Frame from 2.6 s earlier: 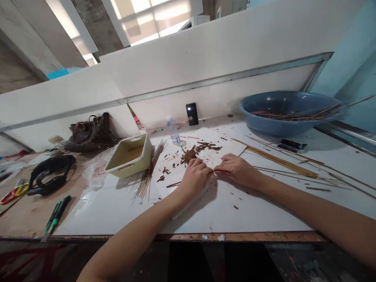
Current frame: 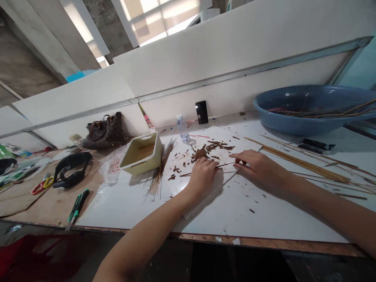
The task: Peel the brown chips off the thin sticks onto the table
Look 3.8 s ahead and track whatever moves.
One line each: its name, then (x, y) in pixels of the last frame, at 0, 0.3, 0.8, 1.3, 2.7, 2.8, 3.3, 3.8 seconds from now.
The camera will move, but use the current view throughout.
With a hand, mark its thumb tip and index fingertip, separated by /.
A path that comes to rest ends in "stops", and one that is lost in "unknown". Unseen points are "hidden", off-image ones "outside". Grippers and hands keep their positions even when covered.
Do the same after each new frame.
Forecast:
thin stick with brown coating: (221, 165) (221, 163) (227, 157) (234, 145) stops
left hand: (219, 168)/(219, 167) (218, 166)/(218, 166) (216, 166)/(216, 165) (211, 157)/(207, 154) (209, 156)/(203, 152) (209, 156)/(204, 154) (207, 156)/(203, 155) (202, 150)/(198, 154)
right hand: (235, 165)/(228, 158) (241, 158)/(239, 156) (247, 145)/(249, 149) unknown

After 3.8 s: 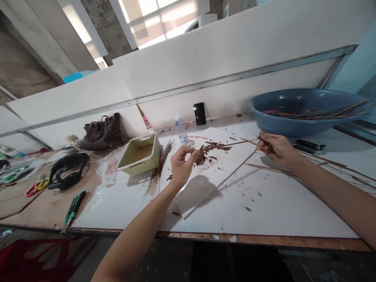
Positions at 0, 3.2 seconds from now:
left hand: (199, 150)/(195, 154) (183, 107)/(192, 97)
right hand: (255, 134)/(261, 138) (193, 120)/(195, 110)

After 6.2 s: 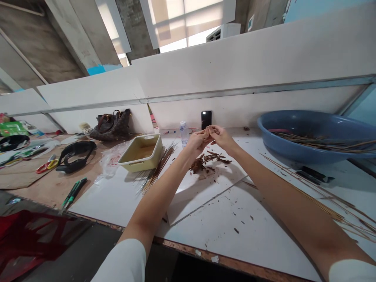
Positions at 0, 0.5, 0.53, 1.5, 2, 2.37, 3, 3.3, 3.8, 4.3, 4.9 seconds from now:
thin bamboo stick: hidden hidden hidden hidden hidden hidden (227, 167) (222, 176) (223, 172) (221, 174) (221, 176)
small piece of brown paste: (209, 129) (206, 137) (205, 139) (206, 135) (205, 145) (204, 153) (203, 169) (200, 172) (201, 169) (202, 172) (204, 173)
left hand: (213, 128)/(210, 131) (214, 128)/(207, 135) (212, 128)/(206, 134) (210, 134)/(209, 139) (209, 154)/(212, 153) (211, 156)/(212, 156) (210, 168)/(210, 170) (210, 177)/(209, 176) (207, 171)/(206, 168) (208, 173)/(207, 171) (209, 175)/(208, 173)
right hand: (205, 125)/(205, 132) (205, 148)/(211, 146) (207, 147)/(214, 147) (263, 164)/(254, 155) (264, 168)/(267, 172) (268, 167)/(268, 172) (246, 169)/(240, 169) (239, 177)/(235, 178) (242, 176)/(239, 179) (240, 178)/(237, 181) (239, 178)/(236, 181)

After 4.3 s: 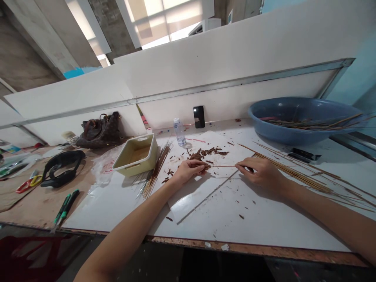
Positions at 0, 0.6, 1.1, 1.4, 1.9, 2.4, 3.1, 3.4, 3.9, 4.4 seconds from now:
thin bamboo stick: (221, 166) (221, 167) (220, 170) (219, 171) (219, 174) (218, 174) (219, 177) stops
small piece of brown paste: (201, 166) (203, 167) (208, 170) (210, 172) (212, 174) (213, 174) (219, 177) stops
left hand: (208, 167)/(207, 165) (209, 168)/(208, 167) (212, 173)/(210, 170) (212, 176)/(213, 173) (213, 178)/(215, 175) (214, 179)/(214, 171) (217, 179)/(218, 178) (218, 182)/(220, 181) (217, 180)/(218, 178) (216, 179)/(216, 178)
right hand: (239, 167)/(237, 170) (238, 167)/(236, 170) (234, 171)/(232, 174) (234, 173)/(230, 176) (233, 175)/(229, 177) (232, 176)/(227, 178) (226, 182)/(220, 175) (227, 184)/(219, 181) (226, 185)/(217, 179) (225, 183)/(218, 176)

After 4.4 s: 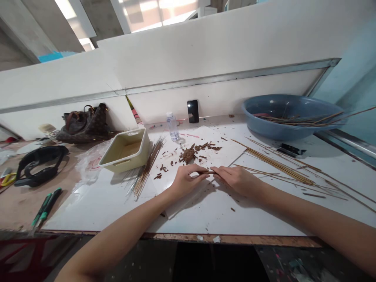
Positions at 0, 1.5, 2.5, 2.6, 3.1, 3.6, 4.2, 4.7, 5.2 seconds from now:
thin bamboo stick: (211, 172) (211, 174) (212, 176) (212, 176) (211, 178) (208, 162) (211, 175) stops
left hand: (209, 175)/(209, 173) (208, 175)/(210, 177) (211, 177)/(210, 180) (211, 177)/(210, 181) (209, 179)/(206, 183) (189, 164)/(186, 167) (199, 177)/(204, 178) (199, 178)/(207, 173) (207, 179)/(210, 175)
right hand: (217, 178)/(210, 171) (214, 178)/(211, 175) (215, 179)/(212, 179) (215, 181)/(212, 179) (216, 181)/(216, 183) (228, 169)/(222, 167) (217, 180)/(211, 168) (221, 181)/(217, 181) (221, 183)/(214, 179)

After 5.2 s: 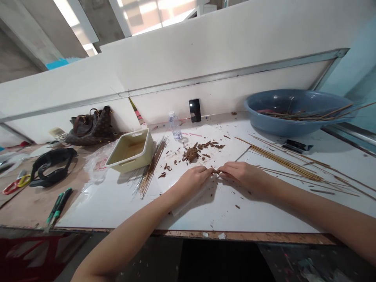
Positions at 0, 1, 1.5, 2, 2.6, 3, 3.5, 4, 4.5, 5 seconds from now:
left hand: (211, 177)/(214, 173) (211, 178)/(213, 177) (210, 177)/(210, 177) (206, 177)/(208, 178) (205, 177)/(208, 177) (207, 177)/(208, 177) (202, 173)/(203, 174) (208, 180)/(206, 180) stops
right hand: (224, 180)/(217, 177) (218, 178)/(213, 172) (220, 176)/(216, 175) (222, 176)/(216, 175) (221, 175)/(213, 170) (220, 178)/(213, 174) (204, 157)/(208, 157) (198, 160)/(206, 157) (206, 147)/(209, 149) (202, 150)/(207, 143)

